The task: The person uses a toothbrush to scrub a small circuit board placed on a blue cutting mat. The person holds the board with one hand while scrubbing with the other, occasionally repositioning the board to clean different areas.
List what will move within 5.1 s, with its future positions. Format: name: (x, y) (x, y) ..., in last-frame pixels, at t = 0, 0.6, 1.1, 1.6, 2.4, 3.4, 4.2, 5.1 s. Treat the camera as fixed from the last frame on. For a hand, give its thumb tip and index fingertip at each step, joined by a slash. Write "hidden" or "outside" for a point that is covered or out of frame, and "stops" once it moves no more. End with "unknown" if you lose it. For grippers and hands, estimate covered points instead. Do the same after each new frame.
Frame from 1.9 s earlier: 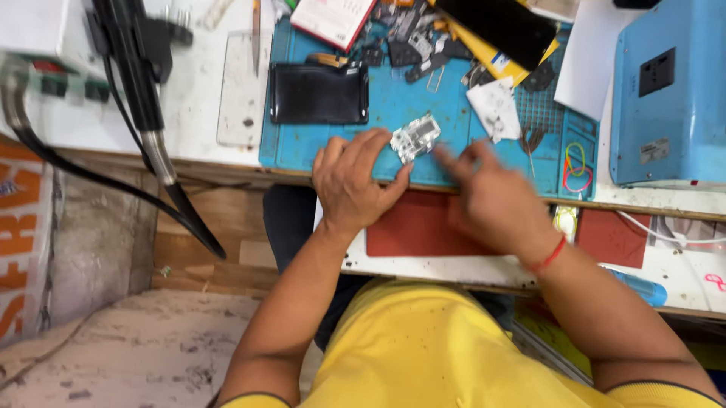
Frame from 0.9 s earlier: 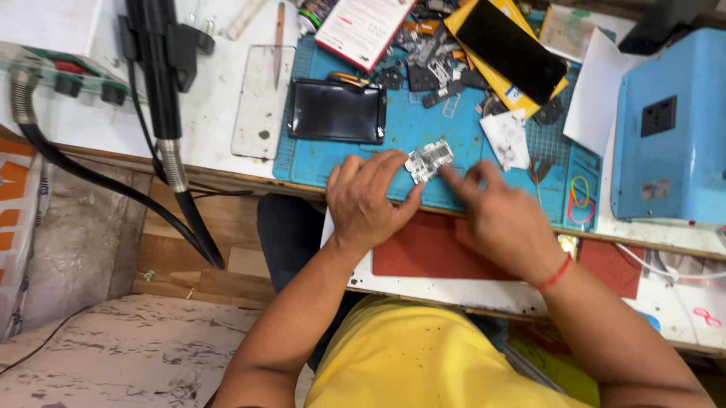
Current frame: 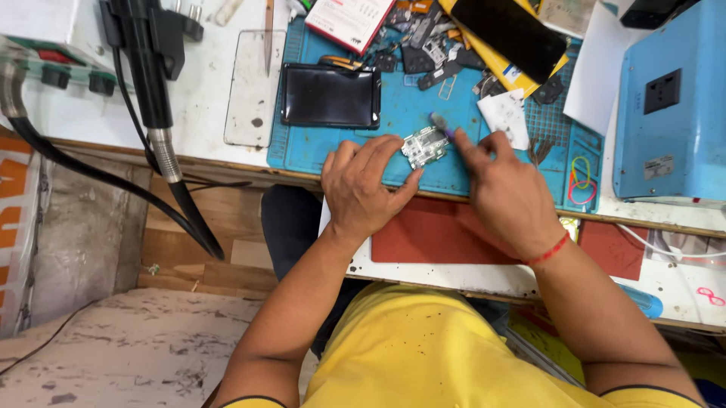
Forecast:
purple toothbrush: (444, 127) (440, 126) (420, 139) (426, 120) (428, 154) (433, 147) (442, 123) (434, 130)
left hand: (420, 170)/(402, 141) (419, 170)/(401, 139) (418, 169)/(401, 112) (416, 163)/(406, 110) (415, 171)/(403, 116) (415, 166)/(396, 134) stops
right hand: (479, 180)/(454, 141) (466, 195)/(448, 142) (469, 173)/(434, 133) (472, 169)/(434, 136) (463, 196)/(435, 151) (464, 193)/(442, 144) (465, 198)/(449, 139) (464, 200)/(440, 137)

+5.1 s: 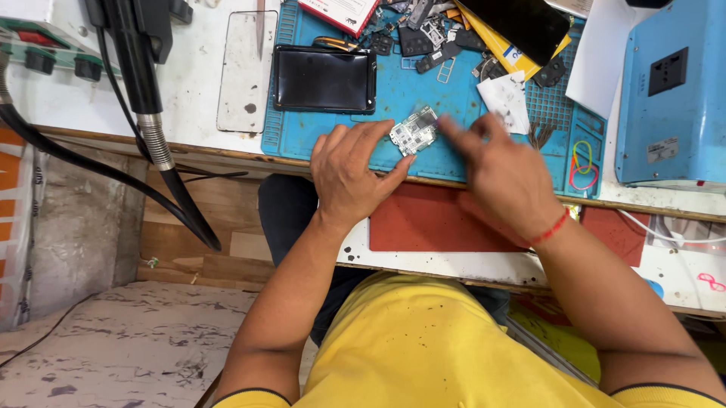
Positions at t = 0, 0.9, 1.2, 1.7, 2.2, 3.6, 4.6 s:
purple toothbrush: (432, 119) (420, 141) (429, 116) (429, 114) (424, 126) (422, 136) (428, 126)
left hand: (411, 159)/(391, 127) (412, 161)/(392, 126) (412, 160)/(392, 126) (412, 160)/(390, 127) (415, 159)/(395, 127) outside outside
right hand: (463, 190)/(438, 126) (457, 193)/(430, 139) (462, 182)/(434, 130) (456, 183)/(433, 127) (459, 179)/(438, 130) (465, 180)/(433, 139) (458, 164)/(441, 131)

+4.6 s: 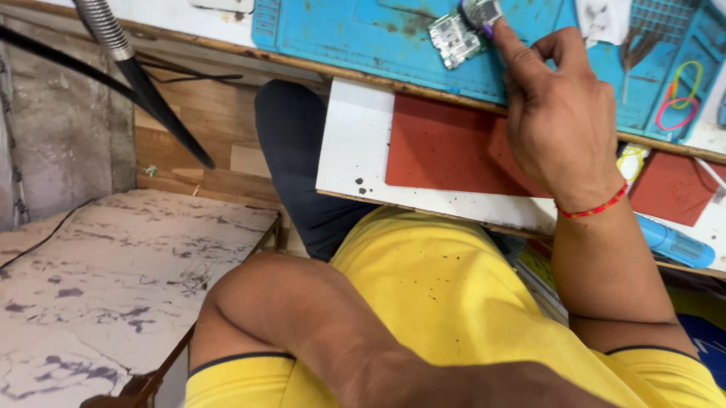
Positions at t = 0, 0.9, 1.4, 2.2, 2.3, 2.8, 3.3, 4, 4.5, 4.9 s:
purple toothbrush: (482, 20) (482, 19) (464, 34) (453, 47) (437, 18) outside (461, 34) (490, 16) (465, 35) (445, 61)
small circuit board: (464, 33) (456, 24) (462, 17) (458, 33) (456, 27) (461, 23) (450, 32) (455, 35) (453, 29) (454, 36)
left hand: outside (448, 68)/(431, 21) (450, 64)/(432, 10) (448, 71)/(416, 7) (451, 71)/(419, 7) (450, 65)/outside (448, 73)/(424, 5) (448, 72)/(423, 8) (449, 70)/(427, 9) (448, 70)/(424, 2)
right hand: (515, 81)/(500, 30) (530, 101)/(500, 36) (502, 106)/(478, 41) (479, 126)/(464, 41) (472, 122)/(460, 24) (519, 110)/(520, 4) (498, 119)/(479, 42) (524, 76)/(502, 13) (513, 111)/(484, 42) (495, 115)/(464, 44)

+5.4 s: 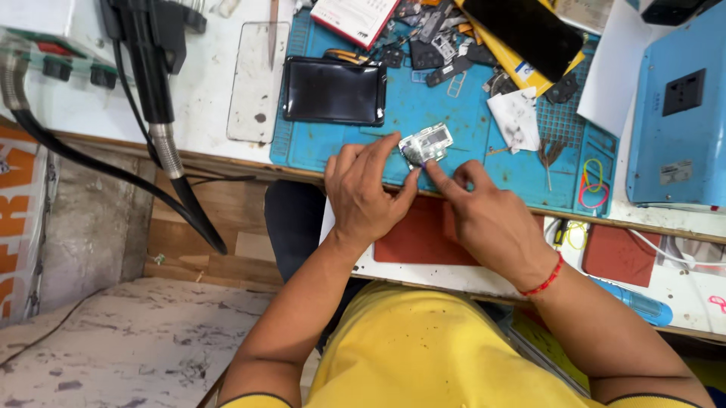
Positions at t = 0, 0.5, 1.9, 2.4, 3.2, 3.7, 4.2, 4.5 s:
purple toothbrush: (417, 158) (422, 156) (420, 131) (449, 133) (430, 159) (424, 162) (437, 140) (440, 132)
left hand: (416, 168)/(395, 128) (416, 167)/(397, 135) (416, 175)/(403, 139) (424, 172)/(412, 136) (425, 171)/(404, 136) stops
right hand: (454, 196)/(432, 153) (462, 201)/(438, 156) (460, 202)/(439, 147) (471, 198)/(459, 144) (472, 197)/(442, 159) (464, 202)/(438, 160) (467, 207)/(447, 151) (472, 207)/(446, 148)

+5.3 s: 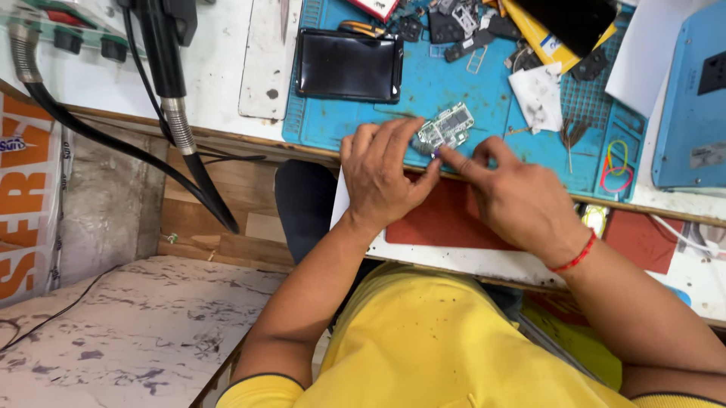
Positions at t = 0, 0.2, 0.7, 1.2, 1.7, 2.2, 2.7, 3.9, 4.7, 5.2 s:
purple toothbrush: (430, 150) (436, 145) (438, 142) (447, 128) (469, 106) (468, 103) (453, 99) (445, 133) (455, 117) (464, 110)
small circuit board: (445, 128) (441, 128) (443, 128) (452, 119) (454, 116) (447, 125) (443, 124) (449, 124) (452, 122) (448, 128)
left hand: (436, 154)/(419, 114) (433, 155)/(416, 115) (434, 158)/(417, 94) (441, 147)/(424, 104) (445, 148)/(430, 108) (440, 151)/(424, 111) (441, 151)/(424, 110) (443, 148)/(423, 106) (443, 149)/(424, 108) (439, 154)/(421, 118)
right hand: (473, 181)/(443, 142) (472, 179)/(444, 141) (479, 180)/(451, 141) (484, 177)/(458, 130) (491, 185)/(474, 117) (493, 183)/(479, 111) (474, 186)/(468, 113) (483, 188)/(458, 127) (495, 170)/(466, 126) (497, 182)/(473, 117)

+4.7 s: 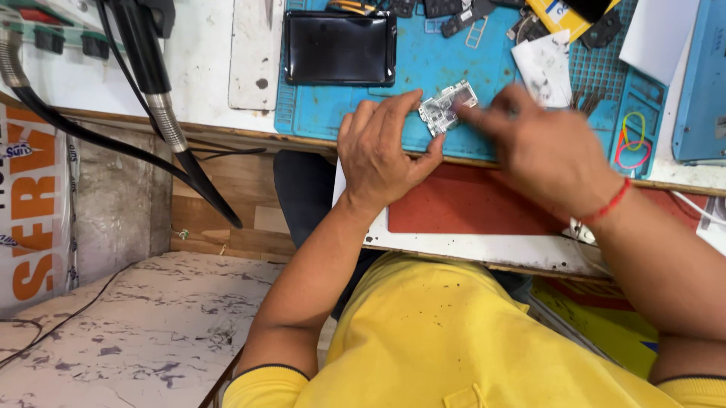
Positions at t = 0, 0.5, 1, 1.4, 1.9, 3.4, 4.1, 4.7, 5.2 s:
purple toothbrush: (450, 103) (458, 95) (453, 94) (443, 111) (447, 99) (439, 123) (443, 128) (455, 84) (433, 104)
right hand: (495, 156)/(462, 112) (496, 169)/(469, 102) (493, 159)/(469, 95) (484, 161)/(455, 116) (481, 163)/(455, 110) (479, 176)/(449, 118) (468, 178)/(452, 125) (474, 166)/(461, 91) (463, 178)/(453, 108)

